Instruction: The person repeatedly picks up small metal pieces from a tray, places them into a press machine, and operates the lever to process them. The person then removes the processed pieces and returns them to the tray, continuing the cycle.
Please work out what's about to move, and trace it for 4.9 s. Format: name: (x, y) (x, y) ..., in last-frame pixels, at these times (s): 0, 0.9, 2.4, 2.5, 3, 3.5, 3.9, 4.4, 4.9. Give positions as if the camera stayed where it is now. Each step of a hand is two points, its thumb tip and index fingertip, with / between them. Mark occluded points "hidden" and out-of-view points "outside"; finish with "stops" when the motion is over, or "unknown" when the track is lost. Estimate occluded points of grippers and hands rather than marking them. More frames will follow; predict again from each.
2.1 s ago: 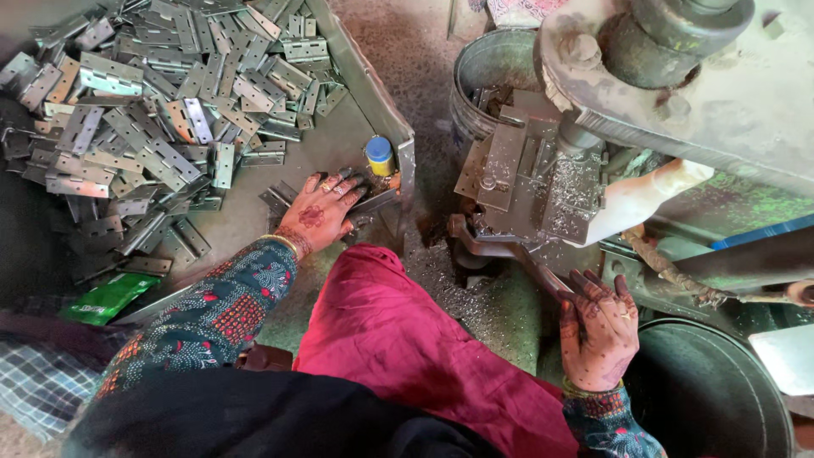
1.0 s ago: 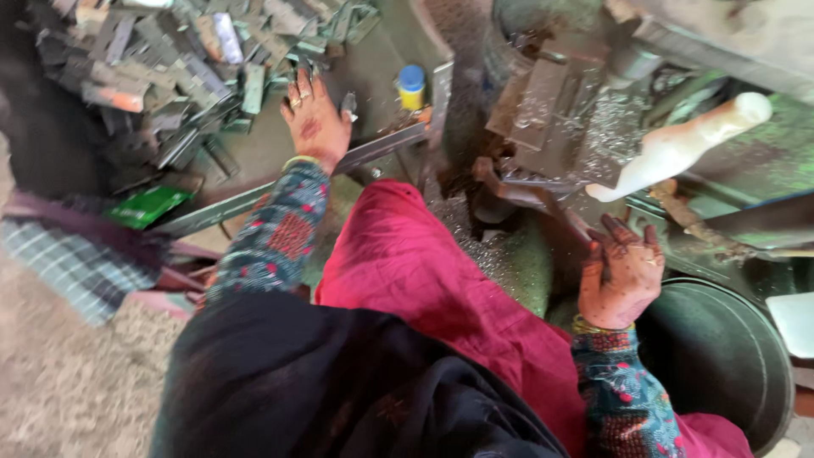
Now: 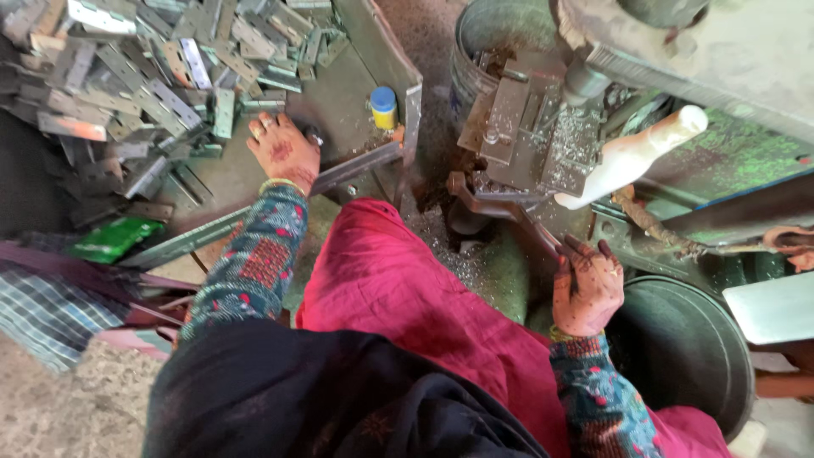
bent metal press lever: (532, 226) (536, 207) (504, 148) (504, 148) (504, 148) (539, 204) (529, 213) (532, 235) (540, 239)
small stack of metal hinges: (310, 137) (329, 139) (346, 145) (351, 146) (341, 141) (346, 143) (345, 141) (336, 142) (313, 139)
left hand: (320, 140)/(287, 123) (326, 145)/(307, 126) (345, 153)/(329, 137) (345, 151)/(331, 134) (348, 152)/(332, 133) (345, 153)/(329, 134) (343, 154)/(330, 133) (333, 152)/(321, 129) (309, 156)/(308, 133)
right hand: (570, 261)/(567, 251) (573, 263)/(575, 255) (527, 243)/(523, 226) (481, 212)/(476, 185) (420, 220)/(409, 209) (608, 230)/(608, 213) (603, 241)/(601, 220) (590, 268)/(588, 246) (584, 284)/(580, 268)

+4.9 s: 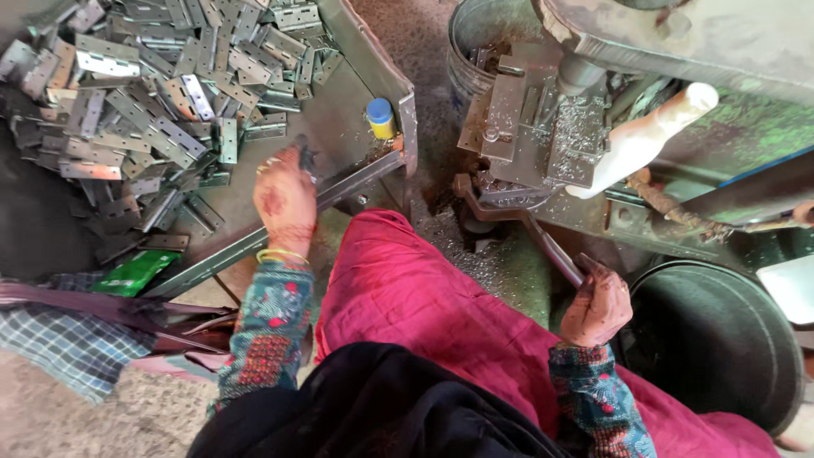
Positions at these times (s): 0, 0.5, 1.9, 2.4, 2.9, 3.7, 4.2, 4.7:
bent metal press lever: (537, 233) (553, 245) (532, 231) (532, 239) (547, 243) (555, 246) (556, 244) (554, 239)
small stack of metal hinges: (303, 158) (477, 155) (518, 156) (443, 125) (524, 134) (528, 151) (530, 165) (535, 165)
left hand: (301, 175)/(297, 152) (451, 155)/(465, 124) (513, 197)/(511, 168) (466, 144)/(462, 149) (530, 177)/(515, 157) (532, 193)/(528, 163) (527, 210)/(529, 177) (529, 200)/(549, 175)
right hand: (591, 273)/(585, 257) (592, 280)/(586, 263) (542, 260)/(554, 261) (539, 269)/(550, 264) (541, 274)/(555, 264) (539, 278)/(555, 265) (541, 278)/(559, 257) (539, 277)/(557, 265)

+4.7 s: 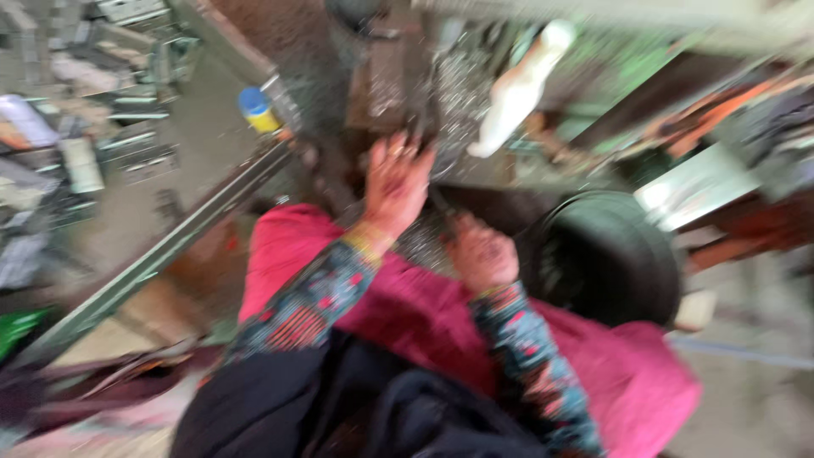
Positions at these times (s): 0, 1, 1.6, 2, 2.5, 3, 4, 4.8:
bent metal press lever: (439, 201) (432, 223) (439, 212) (433, 224) (430, 206) (434, 212) stops
small stack of metal hinges: (417, 130) (405, 101) (413, 81) (409, 80) (405, 78) (404, 76) hidden (400, 79)
left hand: (419, 166)/(433, 137) (410, 126)/(409, 115) (419, 113)/(414, 99) (414, 104)/(408, 75) (412, 114)/(408, 98) (410, 107)/(408, 109) (412, 104)/(411, 94) (407, 109)/(402, 95)
right hand: (444, 241)/(461, 226) (439, 255)/(455, 253) (441, 247)/(457, 249) (440, 255)/(456, 257) (442, 237)/(459, 221) (437, 247)/(457, 225) (445, 237)/(464, 224) (442, 248)/(459, 232)

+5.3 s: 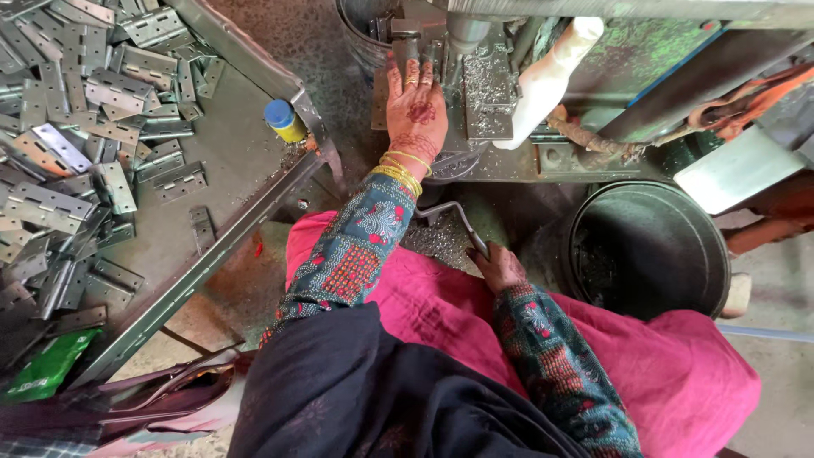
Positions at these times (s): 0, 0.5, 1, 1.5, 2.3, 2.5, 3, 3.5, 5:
bent metal press lever: (463, 219) (466, 212) (451, 206) (458, 206) (468, 206) (462, 204) (455, 215) (468, 209) (469, 210)
small stack of metal hinges: (430, 66) (254, 190) (196, 169) (236, 172) (434, 108) (428, 98) (426, 94) (437, 109) (467, 309)
single steel hinge: (202, 228) (202, 228) (177, 180) (225, 179) hidden hidden hidden hidden hidden
left hand: (436, 97)/(432, 82) (270, 207)/(250, 188) (203, 183)/(198, 172) (237, 183)/(227, 161) (442, 137)/(438, 131) (439, 122)/(431, 111) (436, 127)/(431, 106) (452, 157)/(445, 121) (450, 331)/(474, 311)
right hand: (468, 251)/(482, 253) (491, 226)/(497, 223) (482, 230)/(487, 226) (481, 230)/(485, 220) (485, 234)/(498, 228) (476, 232)/(493, 230) (465, 252)/(483, 252) (480, 228)/(496, 216) (484, 240)/(493, 224)

